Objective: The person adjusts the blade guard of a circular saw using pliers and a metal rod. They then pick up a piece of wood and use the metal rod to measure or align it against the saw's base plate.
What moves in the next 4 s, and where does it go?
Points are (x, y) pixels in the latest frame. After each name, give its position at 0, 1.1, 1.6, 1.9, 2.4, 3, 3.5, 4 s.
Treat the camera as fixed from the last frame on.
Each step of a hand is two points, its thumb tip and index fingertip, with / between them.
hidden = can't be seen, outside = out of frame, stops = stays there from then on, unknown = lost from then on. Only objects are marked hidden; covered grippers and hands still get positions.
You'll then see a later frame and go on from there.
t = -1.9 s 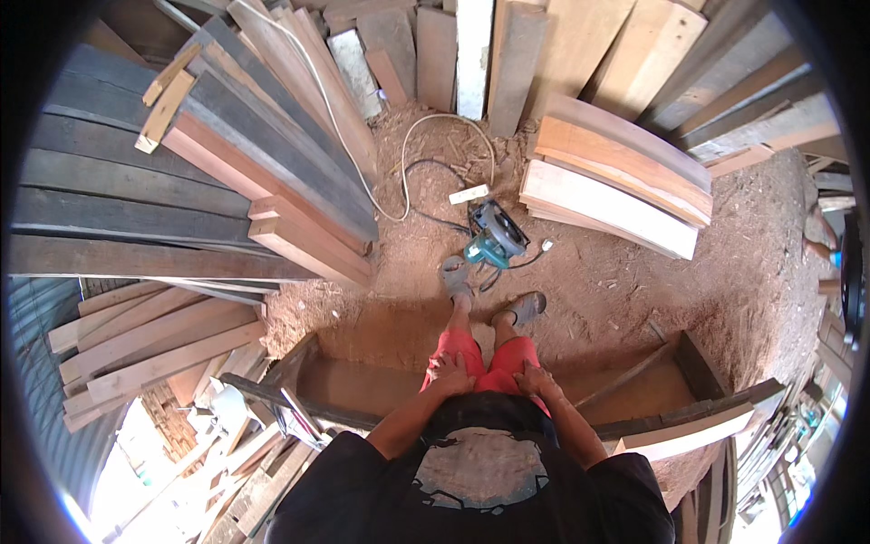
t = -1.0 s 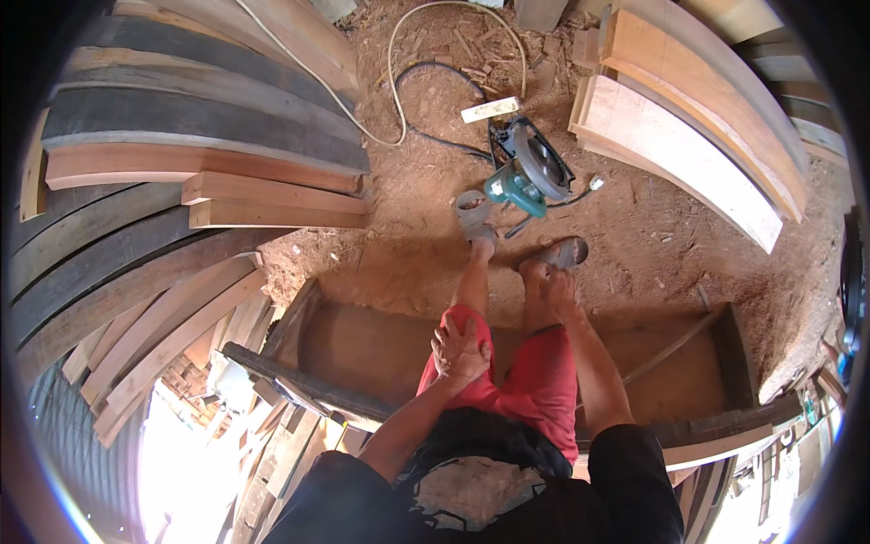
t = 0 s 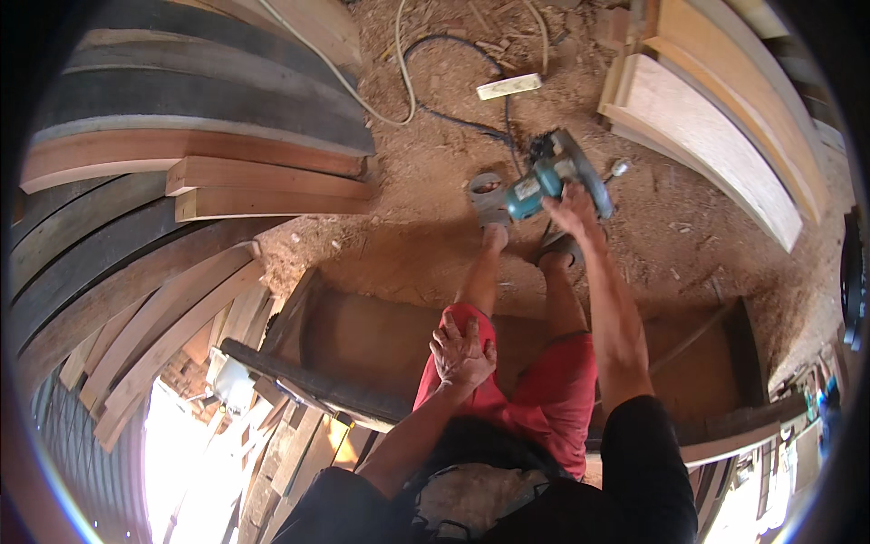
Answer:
teal circular saw: (559, 178) (459, 417) (507, 453) (536, 462) (563, 479) (547, 454) (546, 488) (532, 459)
left hand: (488, 346)/(470, 319) (389, 393)/(432, 384) (463, 417)/(492, 415) (496, 427)/(514, 423) (530, 446)/(542, 441) (535, 412)/(538, 407) (503, 501)/(521, 482) (476, 477)/(509, 460)
right hand: (543, 200)/(558, 191) (424, 457)/(437, 448) (419, 476)/(438, 473) (454, 494)/(482, 491) (478, 516)/(513, 509) (467, 506)/(503, 504) (476, 502)/(513, 505) outside/(511, 543)

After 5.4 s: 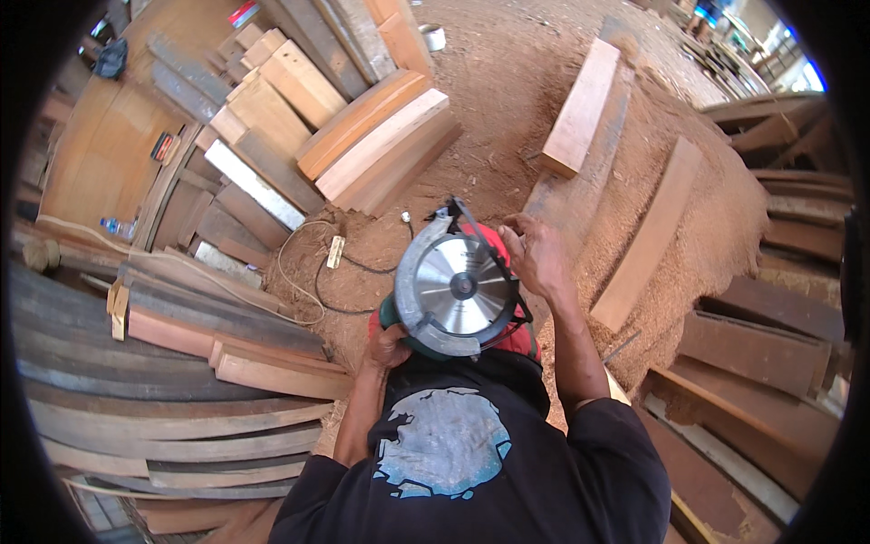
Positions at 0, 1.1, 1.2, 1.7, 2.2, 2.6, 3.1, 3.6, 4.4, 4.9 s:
teal circular saw: (455, 288) (498, 262) (500, 262) (499, 267) (475, 293) (462, 302) (478, 303) (468, 299) (468, 259) (463, 287)
red-handled pliers: hidden (348, 518) (348, 518) (374, 502) (362, 516) (292, 359) (411, 294) (428, 306) (507, 276) (546, 261)
left hand: (409, 332)/(414, 295) (386, 358)/(381, 333) (332, 397)/(332, 381) (400, 495)/(387, 508) (382, 511)/(375, 514) (325, 363)/(324, 359) (426, 316)/(428, 295) (439, 320)/(435, 300) (438, 326)/(444, 291) (428, 277)/(419, 259)
right hand: (503, 228)/(508, 225) (474, 176)/(475, 175) (475, 175)/(477, 177) (478, 179)/(474, 177) (468, 198)/(465, 194) (456, 212)/(455, 210) (469, 212)/(465, 209) (450, 211)/(447, 207) (450, 321)/(452, 308) (545, 290)/(553, 282)

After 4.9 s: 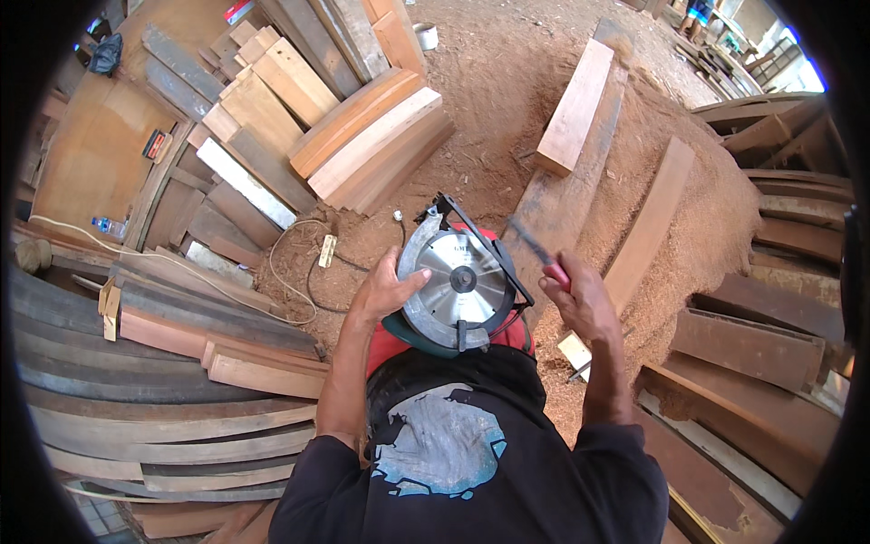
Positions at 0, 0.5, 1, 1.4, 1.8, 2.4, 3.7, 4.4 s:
teal circular saw: (458, 283) (456, 291) (462, 275) (442, 275) (441, 272) (436, 272) (418, 252) (415, 252)
red-handled pliers: (542, 256) (550, 282) (559, 261) (535, 262) (534, 261) (531, 262) (479, 325) (468, 333)
left hand: (424, 273)/(414, 256) (415, 290)/(407, 266) (424, 278)/(411, 250) (426, 307)/(378, 248) (422, 320)/(380, 252) (403, 253)/(383, 247) (379, 226)/(388, 236) (375, 226)/(385, 235)
right hand: (541, 285)/(548, 277) (531, 293)/(525, 301) (532, 273)/(532, 280) (505, 288)/(509, 297) (504, 288)/(508, 296) (502, 287)/(506, 295) (499, 361)/(473, 338) (492, 363)/(466, 349)

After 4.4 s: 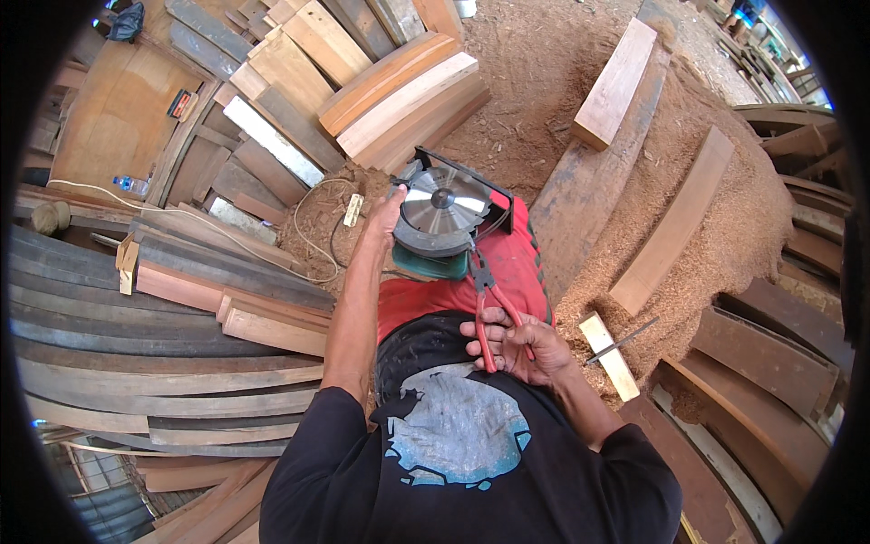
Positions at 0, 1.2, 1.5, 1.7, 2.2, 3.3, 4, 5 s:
teal circular saw: (442, 214) (441, 217) (444, 221) (449, 224) (480, 228) (483, 193) (493, 194) (474, 202)
red-handled pliers: (489, 299) (502, 297) (569, 249) (565, 247) hidden (571, 276) stops
left hand: (402, 185)/(412, 195) (403, 192)/(408, 196) (407, 202)/(407, 200) (413, 206)/(408, 200) (460, 209)/(439, 198) (432, 222)/(446, 210) (454, 217)/(468, 207) (459, 223)/(478, 213)
right hand: (511, 335)/(486, 317) (529, 330)/(503, 316) (564, 287)/(563, 273) (563, 272)/(571, 258) (518, 208)/(529, 197) (531, 170)/(546, 167) (481, 317)/(495, 310) (472, 190)/(486, 178)

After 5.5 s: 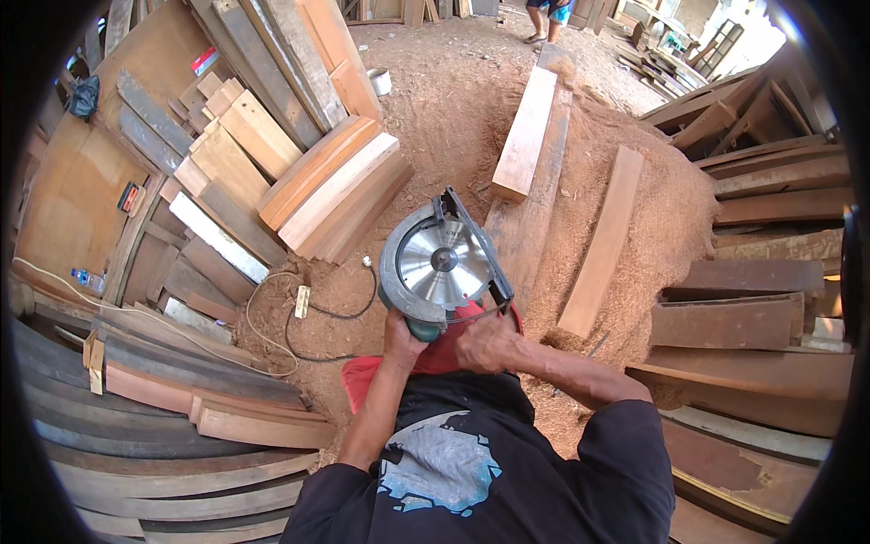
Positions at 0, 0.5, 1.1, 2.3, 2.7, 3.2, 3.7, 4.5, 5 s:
teal circular saw: (439, 267) (440, 270) (445, 268) (462, 264) (444, 272) (443, 273) (440, 271) (447, 268) (456, 265)
left hand: (402, 294)/(421, 280) (403, 296)/(419, 282) (405, 294)/(421, 287) (425, 292)/(430, 279) (399, 293)/(417, 282) (399, 293)/(418, 281) (396, 292)/(416, 280) (405, 294)/(421, 288) (414, 292)/(423, 282)
right hand: (469, 351)/(480, 353) (468, 351)/(478, 350) (459, 325)/(445, 334) (468, 326)/(464, 341) (452, 360)/(466, 361) (467, 348)/(476, 351) (462, 357)/(472, 358) (456, 333)/(438, 340) (459, 330)/(452, 341)

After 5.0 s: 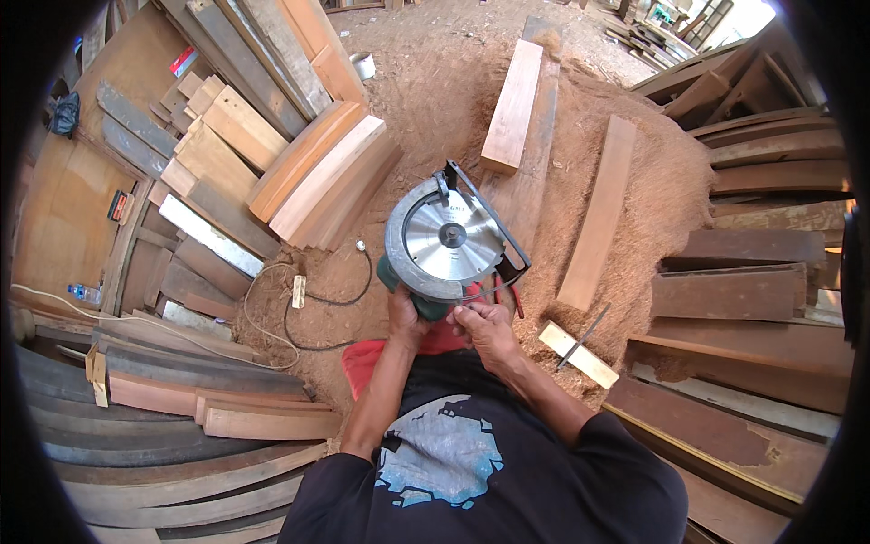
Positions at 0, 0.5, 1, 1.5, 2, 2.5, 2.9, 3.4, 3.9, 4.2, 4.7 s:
teal circular saw: (449, 242) (468, 242) (484, 244) (476, 238) (411, 243) (420, 245) (425, 225) (430, 222) (430, 221) (429, 223) (418, 240)
red-handled pliers: (510, 295) hidden hidden hidden (503, 275) (515, 282) (511, 308) (455, 325) (452, 316) (457, 315) (495, 337)
left hand: (407, 272)/(416, 261) (432, 275)/(437, 272) (450, 275)/(450, 274) (440, 271)/(441, 271) (386, 274)/(399, 264) (392, 276)/(406, 259) (402, 259)/(402, 263) (406, 255)/(404, 263) (406, 254)/(405, 262) (405, 257)/(405, 265) (387, 272)/(400, 255)
right hand: (455, 308)/(448, 319) (488, 305)/(470, 313) (497, 304)/(489, 320) (487, 299)/(487, 313) (502, 295)/(516, 275) (520, 306)/(521, 295) (517, 354)/(497, 321) (477, 375)/(452, 347) (473, 370)/(461, 345) (459, 366)/(456, 351) (521, 366)/(509, 364)

